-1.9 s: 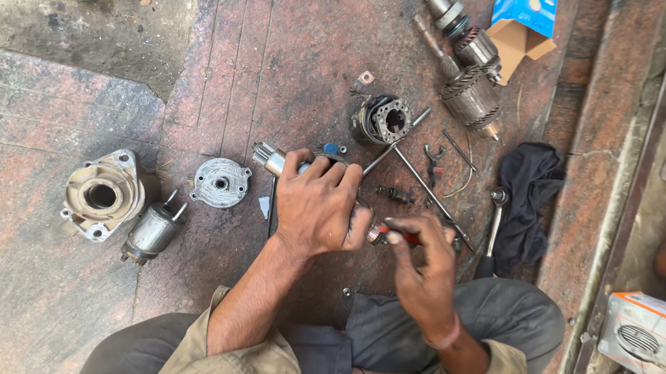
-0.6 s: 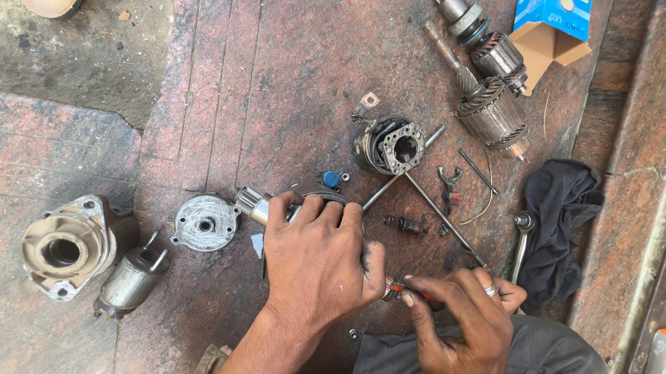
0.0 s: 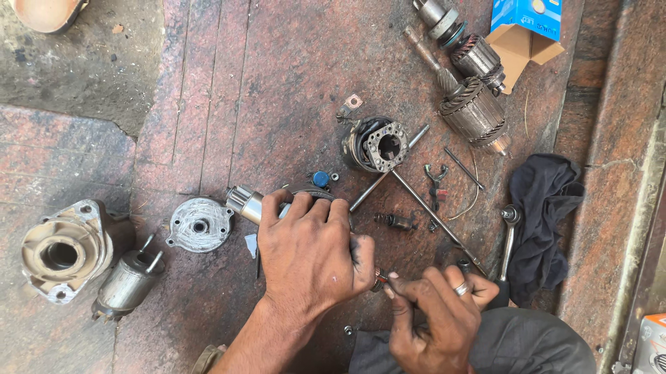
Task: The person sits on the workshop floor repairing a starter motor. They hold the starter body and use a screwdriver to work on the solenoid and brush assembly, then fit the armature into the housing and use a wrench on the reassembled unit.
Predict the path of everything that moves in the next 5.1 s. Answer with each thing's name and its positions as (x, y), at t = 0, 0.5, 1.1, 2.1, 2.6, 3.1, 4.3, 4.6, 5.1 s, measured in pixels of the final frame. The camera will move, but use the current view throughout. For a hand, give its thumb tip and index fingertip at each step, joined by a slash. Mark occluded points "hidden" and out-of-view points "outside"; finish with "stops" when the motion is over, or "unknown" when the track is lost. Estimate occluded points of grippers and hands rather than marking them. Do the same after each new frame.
right hand: (395, 297)/(399, 291) (388, 282)/(394, 285) (391, 284)/(393, 280) (400, 288)/(401, 281) (388, 277)/(390, 276) (397, 287)/(396, 277) (382, 275)/(392, 269) (395, 279)/(401, 274) (398, 285)/(405, 278)

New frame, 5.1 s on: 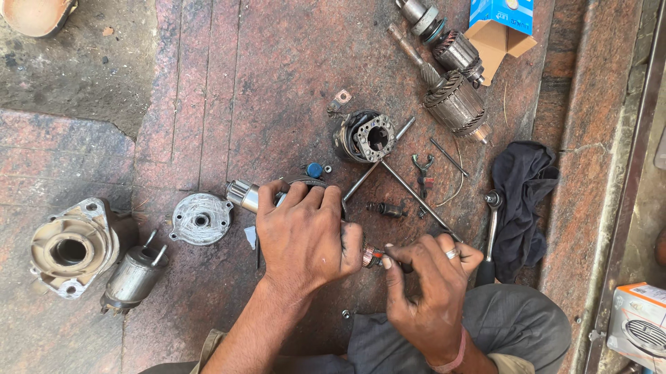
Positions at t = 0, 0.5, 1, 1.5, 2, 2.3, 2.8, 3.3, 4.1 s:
thin red-orange scraping tool: (400, 260) (393, 260) (395, 265) (393, 266) (389, 269) (392, 271) (396, 273) (390, 268) (394, 279)
left hand: (348, 222)/(330, 208) (350, 223)/(330, 207) (349, 228)/(330, 212) (350, 231)/(331, 213) (350, 228)/(330, 213) (348, 229)/(330, 212) (345, 228)/(327, 215) (349, 229)/(330, 213) (342, 258)/(333, 217)
right hand: (387, 262)/(393, 255) (378, 262)/(379, 253) (390, 275)/(381, 259) (390, 278)/(382, 266) (377, 268)/(378, 266) (371, 262)/(376, 261) (387, 283)/(380, 266) (374, 268)/(376, 264) (383, 280)/(389, 269)

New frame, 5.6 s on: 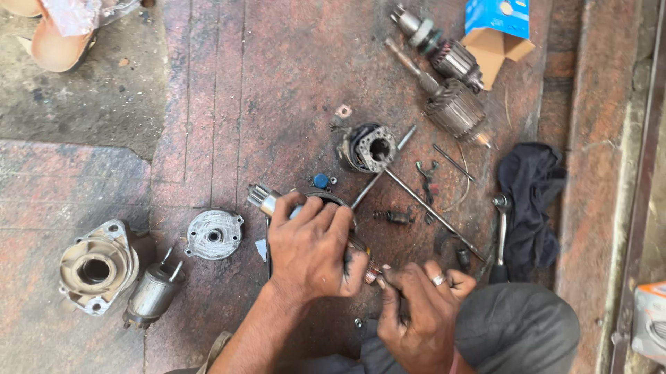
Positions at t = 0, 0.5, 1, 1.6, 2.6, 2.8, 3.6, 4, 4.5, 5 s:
right hand: (387, 283)/(388, 276) (385, 283)/(388, 277) (384, 283)/(388, 280) (387, 286)/(391, 281) (382, 273)/(389, 265) (383, 281)/(389, 277) (383, 272)/(386, 269) (384, 277)/(389, 274) (385, 273)/(387, 270) (378, 270)/(383, 268)

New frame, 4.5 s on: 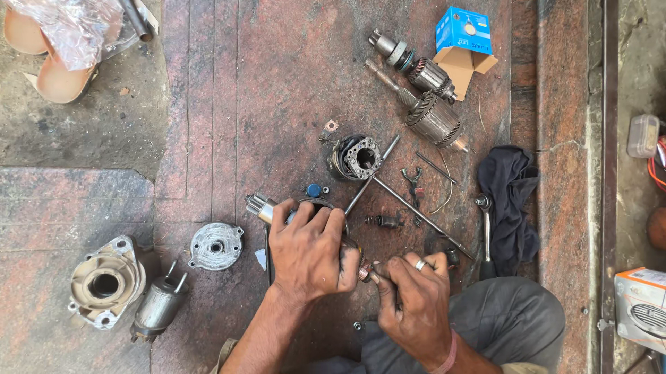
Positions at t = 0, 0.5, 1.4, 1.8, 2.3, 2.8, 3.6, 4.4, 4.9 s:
starter armature with pinion gear and copper commutator: (309, 239) (308, 238) (307, 242) (303, 237) (317, 250) (317, 292) (337, 254) (346, 275) (353, 275)
thin red-orange scraping tool: (389, 273) (388, 275) (394, 273) (390, 244) (393, 238) (408, 245) (436, 256) (435, 309) (439, 323)
left hand: (350, 247)/(335, 225) (349, 248)/(335, 227) (347, 251)/(335, 227) (345, 237)/(320, 201) (366, 232)/(342, 210) outside/(83, 362) (378, 238)/(344, 206) (390, 275)/(366, 256) (398, 272)/(369, 263)
right hand: (379, 275)/(381, 272) (373, 273)/(377, 270) (389, 274)/(388, 265) (383, 242)/(385, 238) (380, 231)/(387, 210) (395, 320)/(387, 296) (424, 244)/(418, 243) (421, 308)/(428, 303) (433, 324)/(434, 315)

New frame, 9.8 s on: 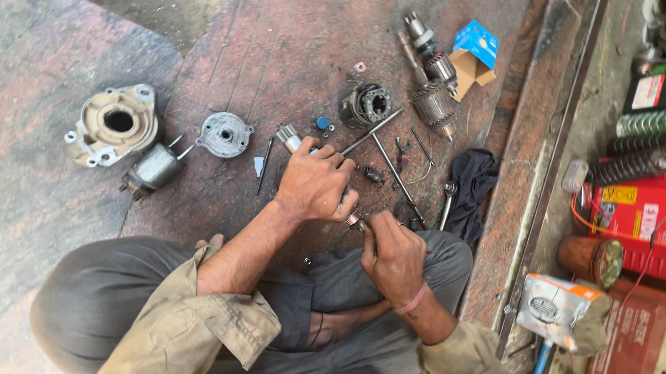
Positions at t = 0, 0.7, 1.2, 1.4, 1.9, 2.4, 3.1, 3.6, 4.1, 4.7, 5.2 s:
starter armature with pinion gear and copper commutator: (321, 177) (317, 175) (318, 176) (318, 177) (315, 174) (317, 175) (316, 176) (314, 173) (309, 168) (312, 174) (313, 179)
thin red-orange scraping tool: (379, 225) (373, 222) (387, 229) (385, 229) (372, 223) (390, 231) (375, 226) (370, 219) (366, 214) (366, 219) (369, 224)
left hand: (352, 193)/(337, 175) (352, 191)/(339, 173) (350, 191)/(337, 173) (351, 191)/(338, 173) (349, 190)/(339, 171) (348, 191)/(340, 167) (350, 192)/(339, 170) (346, 188)/(340, 162) (340, 179)/(333, 158) (346, 187)/(333, 170) (348, 194)/(336, 173)
right hand: (365, 227)/(369, 226) (364, 221)/(370, 221) (368, 228)/(372, 224) (365, 228)/(370, 223) (362, 221)/(368, 220) (366, 227)/(371, 223) (365, 221)/(372, 222) (355, 218)/(363, 212) (347, 208)/(361, 201) (368, 223)/(373, 222) (366, 227)/(372, 231)

